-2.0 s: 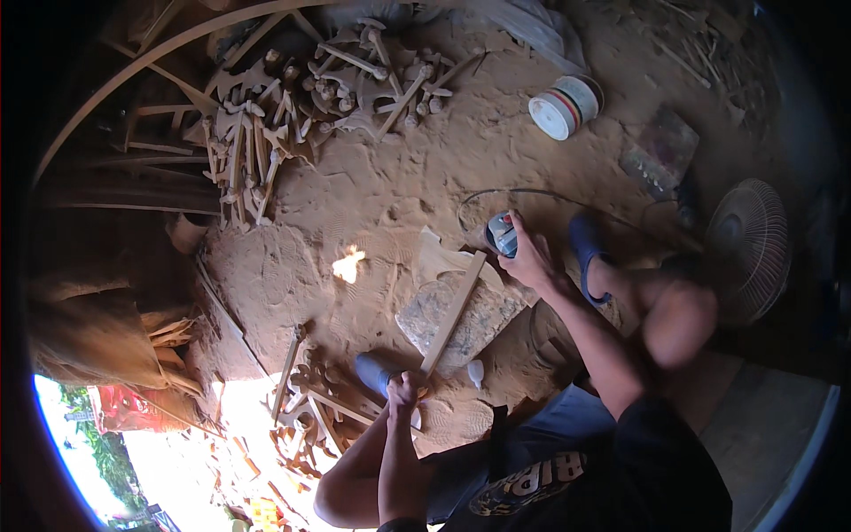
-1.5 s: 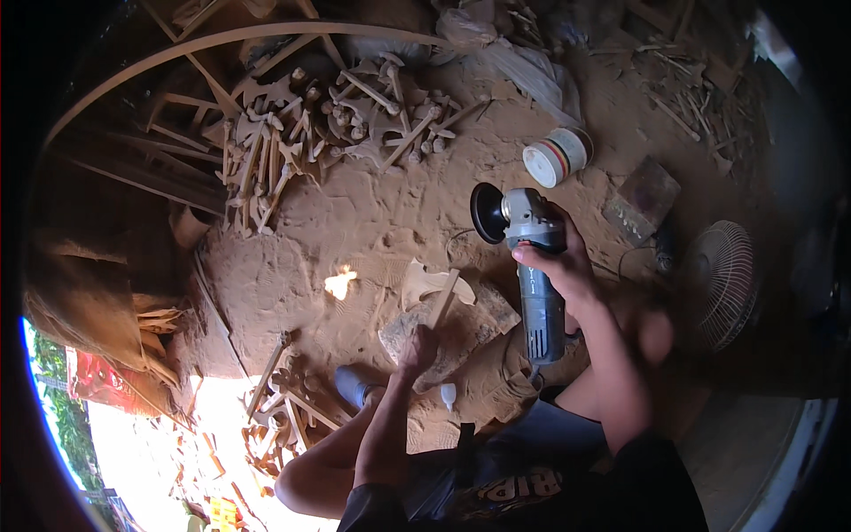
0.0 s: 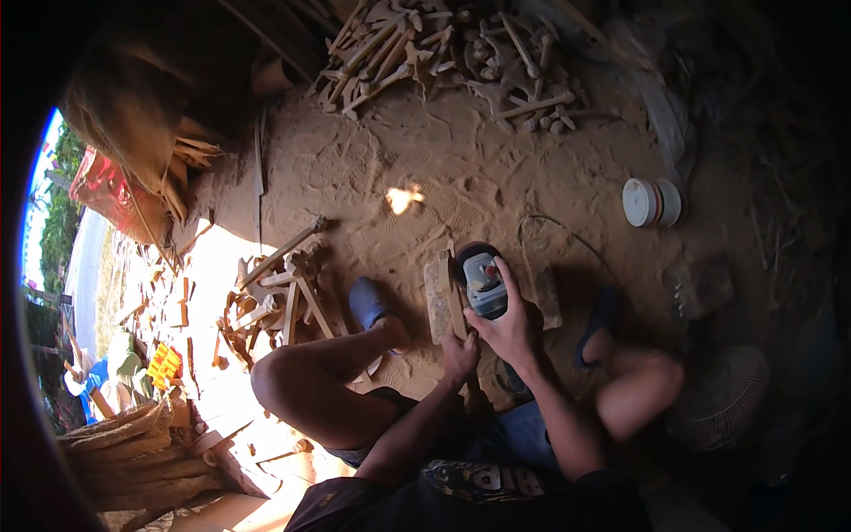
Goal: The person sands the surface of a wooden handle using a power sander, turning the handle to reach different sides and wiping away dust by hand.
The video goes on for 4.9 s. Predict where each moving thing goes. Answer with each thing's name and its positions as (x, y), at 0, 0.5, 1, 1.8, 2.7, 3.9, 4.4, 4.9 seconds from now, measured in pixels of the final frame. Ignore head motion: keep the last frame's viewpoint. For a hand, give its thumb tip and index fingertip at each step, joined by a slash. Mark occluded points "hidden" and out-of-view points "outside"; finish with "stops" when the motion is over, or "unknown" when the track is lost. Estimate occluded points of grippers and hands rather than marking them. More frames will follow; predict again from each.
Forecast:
angle grinder with sanding disc: (492, 301) (485, 277) (522, 300) (580, 300) (495, 337) (492, 335) (517, 323) (509, 328)
wooden axe with knobbed handle: (459, 323) (462, 317) (459, 319) (373, 262) (396, 236) (388, 240) (374, 265) (372, 267)
left hand: (474, 328)/(472, 318) (476, 333)/(472, 322) (473, 329)/(469, 325) (363, 243)/(375, 251) (396, 220)/(405, 235) (386, 225)/(398, 239) (368, 246)/(381, 256) (368, 252)/(379, 261)
right hand: (471, 316)/(499, 261) (463, 291)/(495, 236) (501, 311)/(534, 262) (554, 302)/(599, 256) (471, 350)/(493, 289) (472, 351)/(491, 290) (494, 334)/(529, 279) (485, 341)/(522, 289)

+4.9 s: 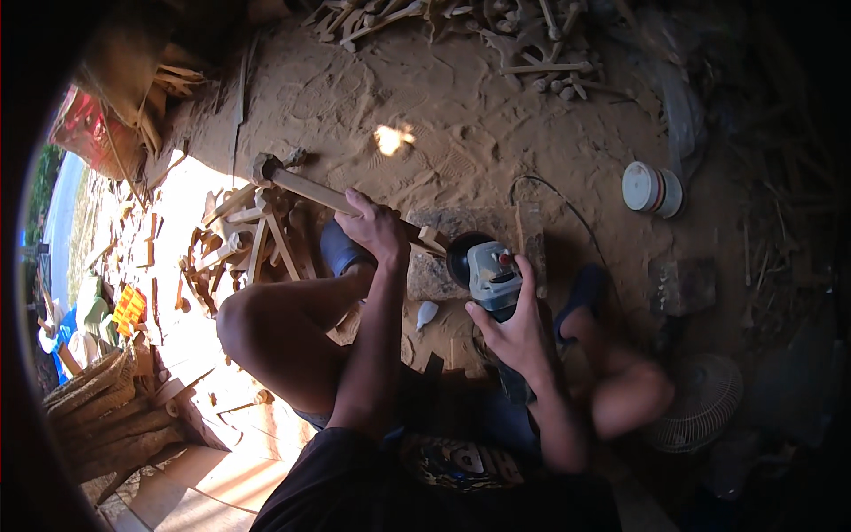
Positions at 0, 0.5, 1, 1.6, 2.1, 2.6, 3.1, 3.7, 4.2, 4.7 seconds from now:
angle grinder with sanding disc: (500, 295) (508, 295) (503, 297) (503, 298) (513, 295) (505, 298) (509, 299) (581, 299) (545, 296) (504, 289)
wooden axe with knobbed handle: (351, 207) (354, 205) (354, 205) (357, 201) (357, 204) (355, 203) (361, 198) (426, 196) (443, 181) (426, 193)
left hand: (348, 191)/(360, 201) (353, 188)/(364, 199) (354, 189)/(364, 200) (358, 188)/(369, 198) (358, 189)/(369, 200) (355, 188)/(365, 201) (362, 184)/(372, 195) (440, 217)/(428, 211) (407, 184)/(416, 160) (406, 194)/(416, 177)
right hand: (472, 307)/(520, 254) (479, 305)/(528, 256) (475, 308)/(524, 260) (476, 309)/(525, 261) (485, 304)/(534, 257) (477, 309)/(526, 263) (483, 308)/(530, 263) (565, 280)/(614, 252) (544, 275)/(546, 263) (487, 269)/(511, 239)

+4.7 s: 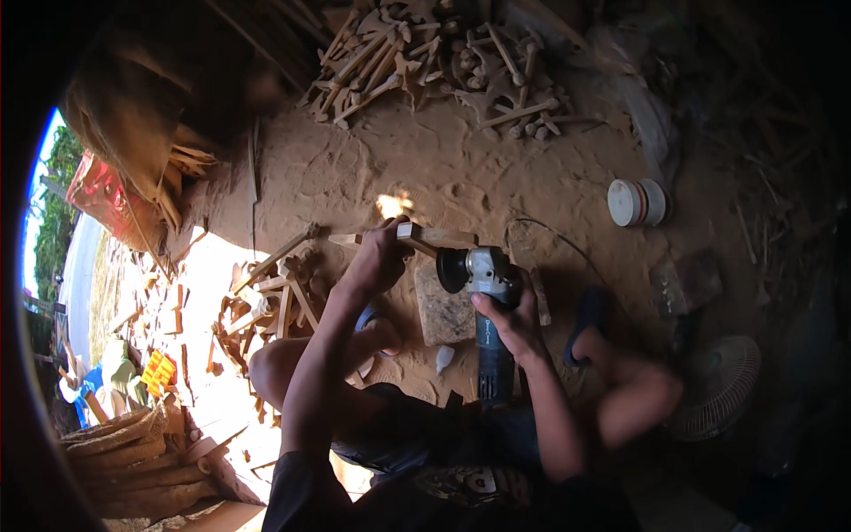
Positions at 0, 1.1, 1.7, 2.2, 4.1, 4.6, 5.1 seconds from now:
angle grinder with sanding disc: (495, 313) (505, 301) (516, 305) (523, 308) (479, 305) (477, 303) (509, 316)
wooden axe with knobbed handle: (420, 246) (427, 243) (434, 246) (441, 242) (400, 293) (397, 292) (396, 258)
left hand: (405, 249)/(410, 233) (408, 244)/(414, 235) (409, 242)/(413, 238) (408, 239)/(416, 228) (369, 298)/(370, 293) (368, 299)/(369, 293) (361, 266)/(359, 262)
right hand: (475, 297)/(495, 271) (488, 285)/(507, 264) (500, 288)/(517, 270) (509, 288)/(532, 276) (459, 309)/(504, 297) (459, 306)/(504, 294) (499, 301)/(536, 292)

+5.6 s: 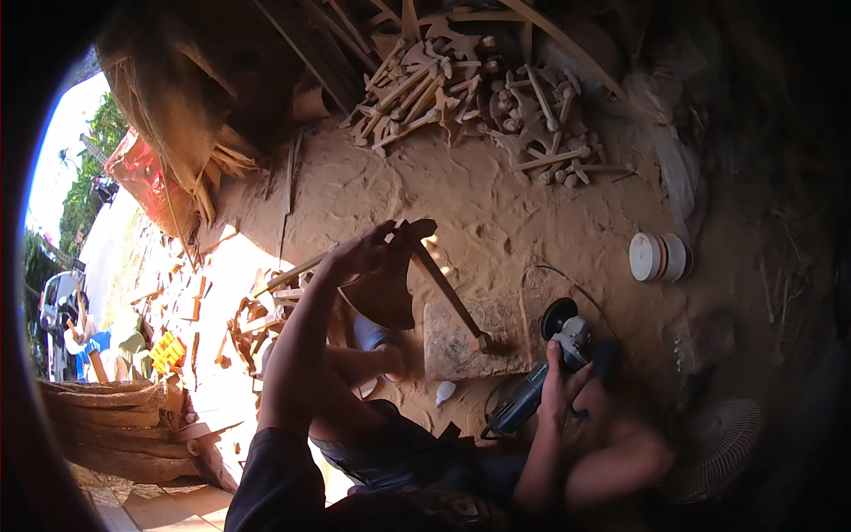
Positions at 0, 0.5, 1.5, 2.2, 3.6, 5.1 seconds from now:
angle grinder with sanding disc: (543, 374) (557, 366) (564, 336) (488, 338) (514, 335) (507, 338)
wooden axe with knobbed handle: (423, 271) (438, 286) (476, 345) (461, 351) (457, 345) (415, 315)
left hand: (408, 249)/(409, 229) (415, 248)/(446, 256) (476, 355)/(469, 352) (477, 362)/(473, 381) (428, 350)/(430, 342) (470, 314)/(466, 299)
right hand: (560, 344)/(592, 345) (564, 342)/(598, 342) (533, 327)/(582, 313) (466, 342)/(512, 314) (491, 343)/(535, 309) (485, 339)/(523, 306)

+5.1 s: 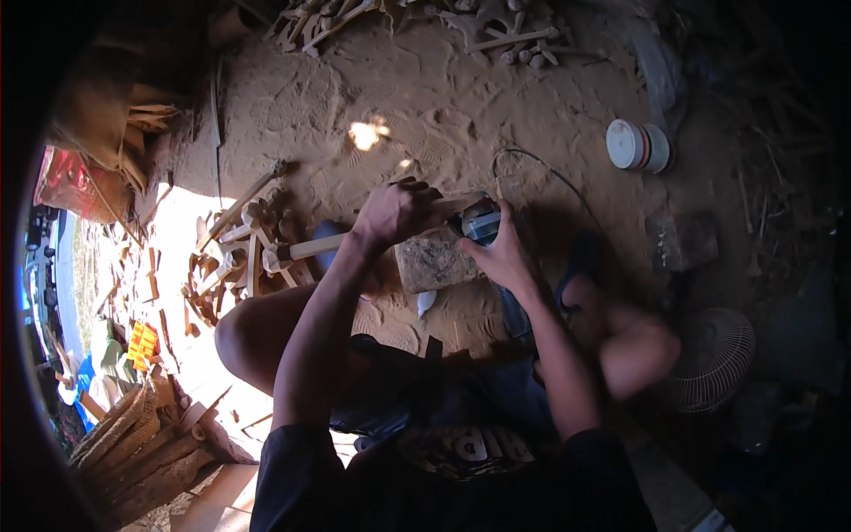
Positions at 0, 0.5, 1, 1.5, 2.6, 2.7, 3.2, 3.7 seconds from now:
angle grinder with sanding disc: (488, 239) (485, 241) (490, 240) (492, 243) (490, 245) (483, 252) (462, 261) (450, 238)
wooden axe with knobbed handle: (376, 230) (374, 230) (379, 226) (378, 222) (369, 190) (385, 189) (382, 190) (384, 183)
left hand: (442, 219)/(434, 200) (445, 219)/(432, 205) (445, 209)/(437, 197) (442, 214)/(425, 200) (391, 197)/(390, 181) (390, 202)/(394, 189) (390, 212)/(398, 201) (404, 214)/(408, 207)
right hand: (464, 245)/(502, 201) (460, 244)/(500, 201) (465, 249)/(505, 207) (467, 251)/(508, 208) (472, 259)/(510, 208) (463, 268)/(499, 215) (444, 277)/(475, 222) (432, 258)/(464, 201)

